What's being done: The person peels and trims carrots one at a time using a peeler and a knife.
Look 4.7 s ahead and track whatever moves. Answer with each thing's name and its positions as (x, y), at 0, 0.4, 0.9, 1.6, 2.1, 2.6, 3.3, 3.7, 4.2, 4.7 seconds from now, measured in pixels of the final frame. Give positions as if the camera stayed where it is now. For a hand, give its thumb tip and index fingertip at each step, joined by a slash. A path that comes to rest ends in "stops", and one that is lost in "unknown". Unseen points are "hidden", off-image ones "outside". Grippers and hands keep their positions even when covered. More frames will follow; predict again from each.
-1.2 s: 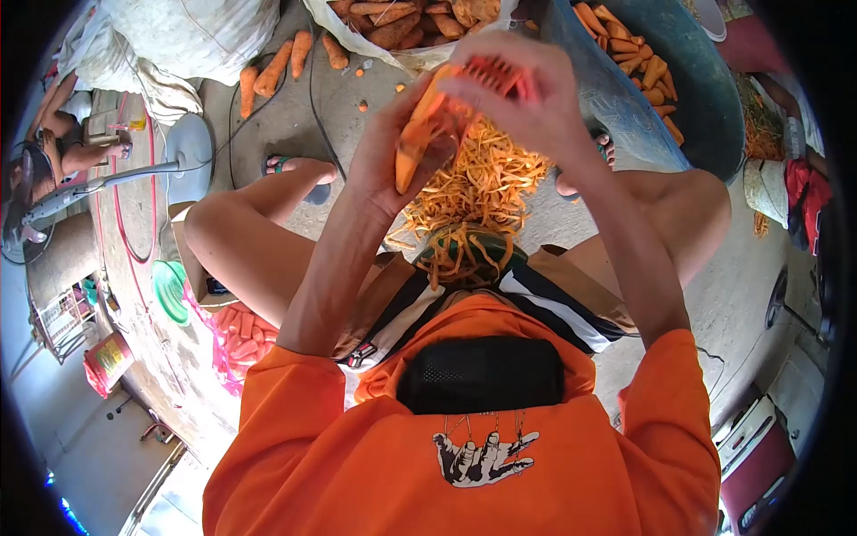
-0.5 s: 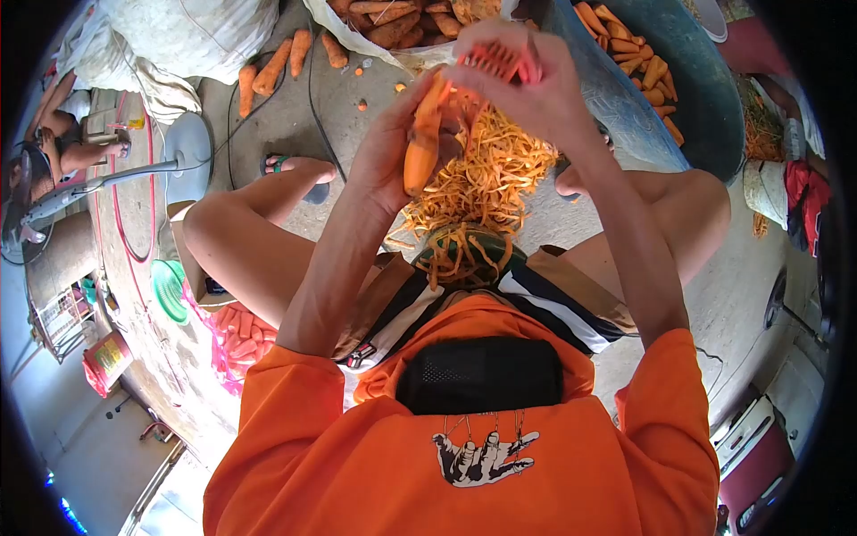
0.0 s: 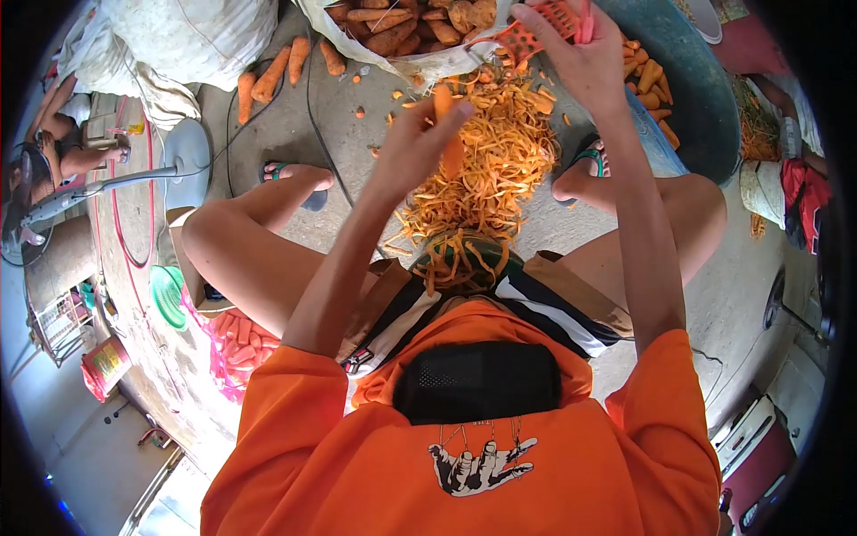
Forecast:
thick peeled carrot: (449, 130) (431, 79) (433, 65) (433, 69) (426, 72) (437, 81) (429, 80) (432, 89) hidden hidden
orange plastic peeler: (533, 32) (547, 81) (503, 142) (502, 145) (482, 163) (482, 182) (492, 131) (521, 124) (673, 49) (688, 40)
pink-handled knife: (585, 21) (560, 38) (474, 94) (474, 94) (476, 108) (472, 118) (479, 69) (518, 69) (736, 36) (734, 35)
left hand: (464, 105)/(472, 114) (421, 75)/(445, 76) (458, 97)/(460, 74) (455, 92)/(449, 83) (460, 96)/(445, 83) (451, 102)/(448, 82) (441, 86)/(428, 92) (442, 103)/(441, 98) (532, 103)/(507, 124) (408, 13)/(399, 6)
right hand: (522, 6)/(533, 11) (538, 53)/(545, 36) (480, 107)/(484, 88) (486, 107)/(485, 87) (451, 143)/(467, 134) (443, 159)/(461, 150) (476, 86)/(489, 78) (499, 91)/(517, 95) (684, 15)/(680, 17) (699, 24)/outside

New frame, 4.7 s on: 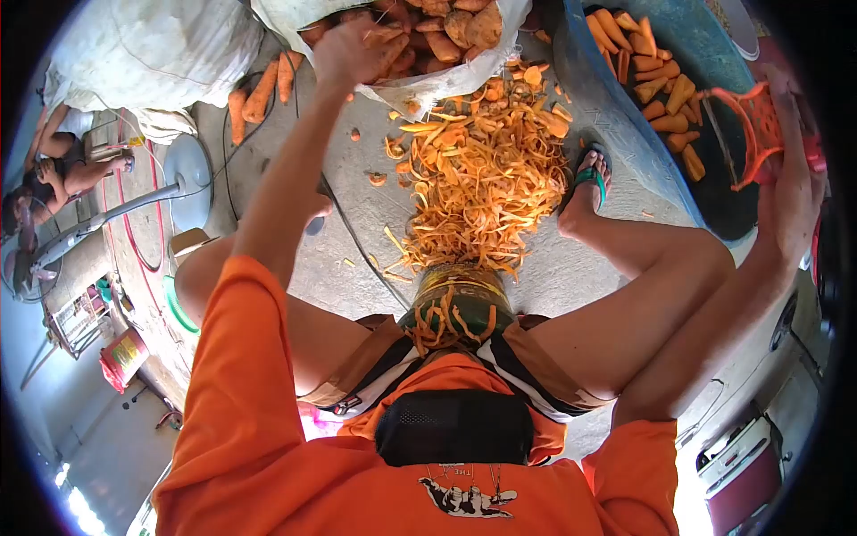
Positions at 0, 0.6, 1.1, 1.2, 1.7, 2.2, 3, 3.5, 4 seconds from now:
orange plastic peeler: (750, 129) (693, 133) (507, 251) (495, 265) (525, 203) (515, 210) (493, 233) (502, 172) (426, 237)
pink-handled knife: hidden (791, 129) (474, 196) (458, 213) (517, 141) (500, 150) (497, 183) (548, 139) (480, 209)
slim brownish carrot: (388, 54) (374, 57) (416, 204) (412, 209) (430, 221) (432, 218) (417, 211) (393, 226) (405, 249)
left hand: (391, 38)/(381, 28) (376, 58)/(370, 56) (447, 248)/(440, 203) (448, 255)/(439, 222) (452, 274)/(449, 247) (450, 263)/(449, 236) (417, 211)/(433, 221) (377, 202)/(415, 189) (390, 204)/(429, 208)
right hand: (770, 110)/(767, 72) (714, 86)/(710, 76) (489, 211)/(502, 191) (475, 228)/(487, 208) (519, 165)/(531, 156) (506, 176)/(518, 169) (470, 214)/(493, 195) (466, 181)/(481, 159) (405, 252)/(478, 217)

